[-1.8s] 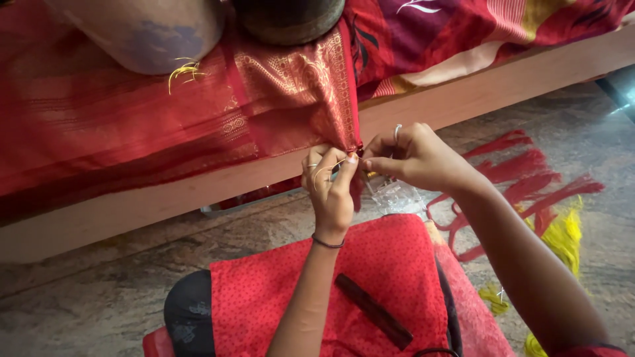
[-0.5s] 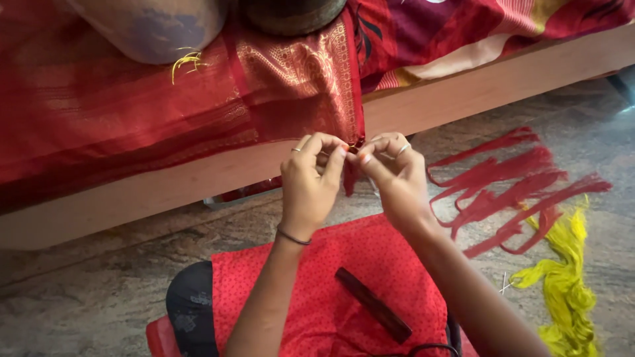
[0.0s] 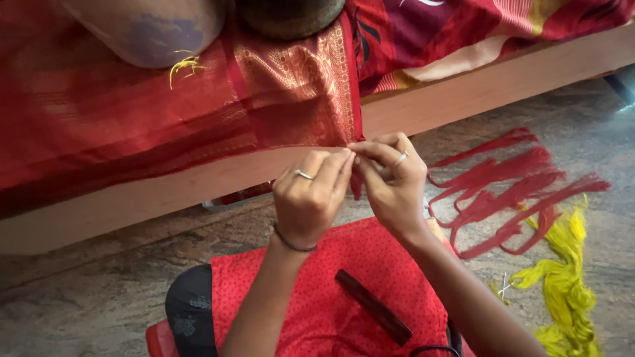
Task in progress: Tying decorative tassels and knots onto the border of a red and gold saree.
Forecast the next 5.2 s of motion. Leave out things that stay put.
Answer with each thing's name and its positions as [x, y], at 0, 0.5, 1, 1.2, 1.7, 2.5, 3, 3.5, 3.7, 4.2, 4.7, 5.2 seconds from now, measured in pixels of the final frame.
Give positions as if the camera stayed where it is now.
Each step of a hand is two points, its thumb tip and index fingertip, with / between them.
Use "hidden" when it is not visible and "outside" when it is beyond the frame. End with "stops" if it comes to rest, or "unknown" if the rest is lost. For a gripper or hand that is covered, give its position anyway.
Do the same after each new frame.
red thread bundle with needle: [356, 182] [354, 176] [351, 176] [354, 178] [353, 180] [359, 176] [360, 174] [376, 173] [378, 170] [389, 165] [377, 161] [389, 185]
short gold thread: [350, 150] [355, 150] [353, 147] [361, 145] [358, 144] [353, 143] [357, 143] [350, 138] [375, 136] [368, 141] [363, 144] [359, 146]
left hand: [349, 157]/[343, 153] [345, 148]/[346, 150] [341, 145]/[341, 149] [353, 148]/[354, 144] [345, 145]/[341, 146] [348, 147]/[343, 142] [350, 145]/[348, 145] [334, 134]/[334, 148] [337, 131]/[355, 144] [368, 118]/[360, 142] [333, 126]/[351, 135] [357, 158]/[360, 160]
right hand: [358, 157]/[355, 147] [367, 153]/[370, 152] [365, 155]/[366, 150] [369, 149]/[370, 145] [360, 146]/[359, 136] [364, 146]/[367, 137] [365, 153]/[365, 143] [383, 139]/[388, 136] [388, 125]/[385, 122] [374, 121]/[376, 122] [379, 131]/[380, 125] [377, 240]/[380, 234]

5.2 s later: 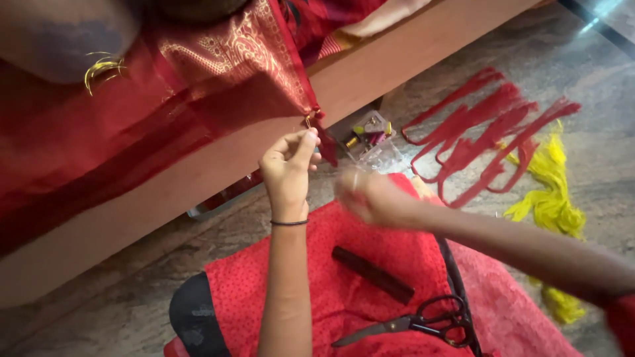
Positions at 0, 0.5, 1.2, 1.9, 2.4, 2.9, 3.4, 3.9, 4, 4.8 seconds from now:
red and gold saree: [176, 97] [173, 93] [178, 94] [181, 96] [178, 98] [167, 108] [167, 108] [163, 105] [163, 101] [158, 103]
black-handled scissors: [405, 323] [417, 315] [407, 193] [401, 190] [399, 191] [409, 281] [410, 258] [413, 169] [409, 155] [406, 117]
red thread bundle with needle: [326, 146] [326, 146] [326, 146] [326, 146] [326, 146] [326, 146] [326, 146] [295, 144] [299, 146] [304, 158]
left hand: [309, 134]/[314, 135] [297, 127]/[298, 127] [297, 132]/[298, 133] [299, 134]/[299, 136] [299, 137]/[299, 137] [267, 181]/[265, 179] [278, 171]/[274, 179] [293, 120]/[294, 111] [293, 119]/[294, 112] [295, 120]/[308, 119]
right hand: [354, 211]/[355, 205] [454, 328]/[450, 309] [435, 222]/[437, 224] [419, 216]/[430, 218] [418, 219]/[431, 219] [434, 311]/[441, 306] [436, 288]/[447, 277] [444, 208]/[441, 187] [445, 196]/[446, 175] [448, 148]/[448, 122]

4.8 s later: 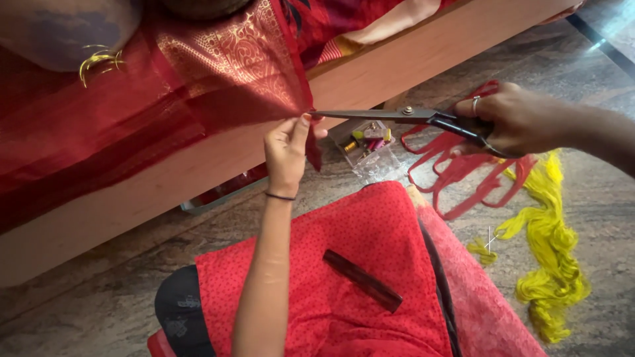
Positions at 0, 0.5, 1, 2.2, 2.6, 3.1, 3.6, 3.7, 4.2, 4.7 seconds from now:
black-handled scissors: [417, 116] [412, 115] [394, 107] [392, 113] [392, 114] [403, 115] [408, 326] [404, 324] hidden hidden
red thread bundle with needle: [314, 149] [319, 167] [316, 164] [314, 163] [316, 167] [321, 154] [309, 163] [307, 161] [338, 215] [362, 231]
left hand: [306, 116]/[318, 117] [306, 131]/[321, 131] [305, 131]/[320, 130] [307, 131]/[321, 131] [308, 129]/[320, 129] [313, 127]/[324, 130] [294, 137]/[308, 138] [292, 139]/[306, 139] [271, 161]/[278, 159] [280, 161]/[274, 167]
right hand: [454, 154]/[455, 129] [461, 153]/[452, 119] [438, 141]/[446, 113] [441, 145]/[446, 122] [447, 144]/[457, 125] [462, 142]/[457, 127] [448, 336]/[445, 321] [438, 324]/[420, 305] [382, 240]/[384, 239] [400, 177]/[401, 169]

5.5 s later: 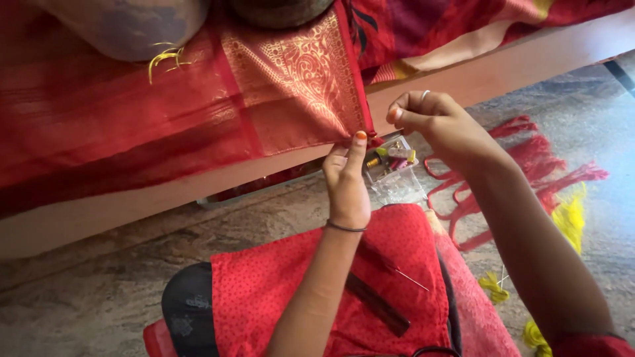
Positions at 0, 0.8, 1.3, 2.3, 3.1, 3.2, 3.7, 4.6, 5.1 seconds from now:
red and gold saree: [230, 95] [241, 97] [244, 97] [245, 94] [241, 95] [238, 96] [241, 94] [241, 100] [238, 100]
red thread bundle with needle: [379, 259] [379, 259] [379, 259] [379, 259] [369, 223] [374, 212] [364, 172] [365, 176] [356, 192]
left hand: [362, 135]/[373, 130] [318, 133]/[358, 125] [367, 151]/[366, 133] [349, 132]/[364, 120] [338, 138]/[339, 143] [341, 138]/[342, 146] [338, 142]/[344, 142] [347, 147]/[359, 148] [347, 145]/[356, 150]
right hand: [393, 116]/[389, 124] [416, 209]/[417, 208] [427, 282]/[420, 282] [406, 143]/[403, 143] [381, 211]/[373, 205] [374, 193]/[367, 183] [358, 153]/[357, 152] [361, 157]/[360, 154] [359, 158]/[351, 150]

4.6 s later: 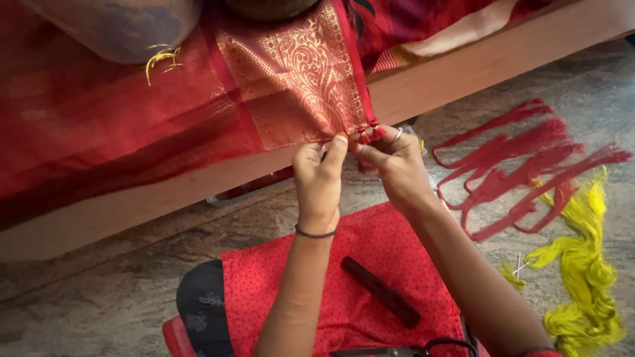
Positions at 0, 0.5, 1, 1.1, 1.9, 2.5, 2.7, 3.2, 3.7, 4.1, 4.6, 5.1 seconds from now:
red and gold saree: [230, 94] [227, 94] [229, 92] [229, 92] [231, 92] [231, 90] [228, 90] [229, 93] [226, 78] [227, 77] [220, 76] [221, 78]
red thread bundle with needle: [364, 166] [354, 182] [358, 178] [364, 174] [366, 174] [356, 176] [359, 177] [339, 162] [346, 153] [349, 129] [347, 150] [353, 151]
left hand: [341, 136]/[353, 137] [341, 135]/[351, 140] [342, 135]/[349, 133] [342, 136]/[348, 130] [341, 135]/[348, 128] [338, 136]/[347, 138] [338, 135]/[349, 137] [320, 116]/[342, 123] [318, 117]/[345, 127] [349, 139]/[325, 113] [335, 126]/[347, 103] [342, 121]/[356, 106]
right hand: [357, 146]/[356, 143] [354, 147]/[346, 139] [356, 149]/[352, 142] [363, 149]/[359, 144] [361, 151]/[359, 149] [354, 151]/[350, 142] [354, 152]/[356, 140] [339, 145]/[334, 145] [343, 129]/[336, 126] [361, 119]/[357, 108] [353, 104]/[347, 96] [347, 89]/[341, 86]

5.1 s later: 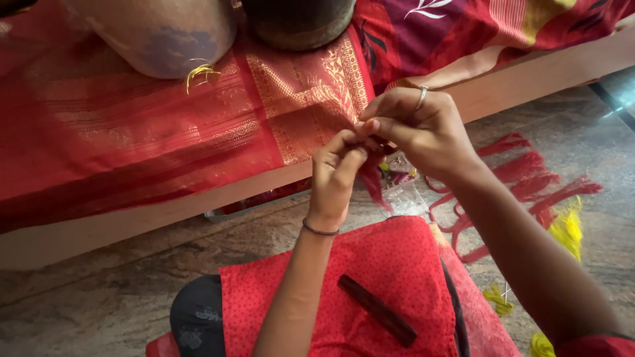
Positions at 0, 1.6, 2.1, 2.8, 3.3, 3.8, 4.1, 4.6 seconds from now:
red thread bundle with needle: [372, 177] [388, 84] [383, 82] [371, 198] [354, 190] [346, 194] [347, 166] [355, 186]
left hand: [363, 150]/[376, 137] [349, 153]/[372, 142] [351, 150]/[370, 144] [353, 162]/[337, 164] [343, 166]/[331, 174] [337, 172]/[334, 153] [345, 156]/[351, 160] [343, 168]/[337, 157]

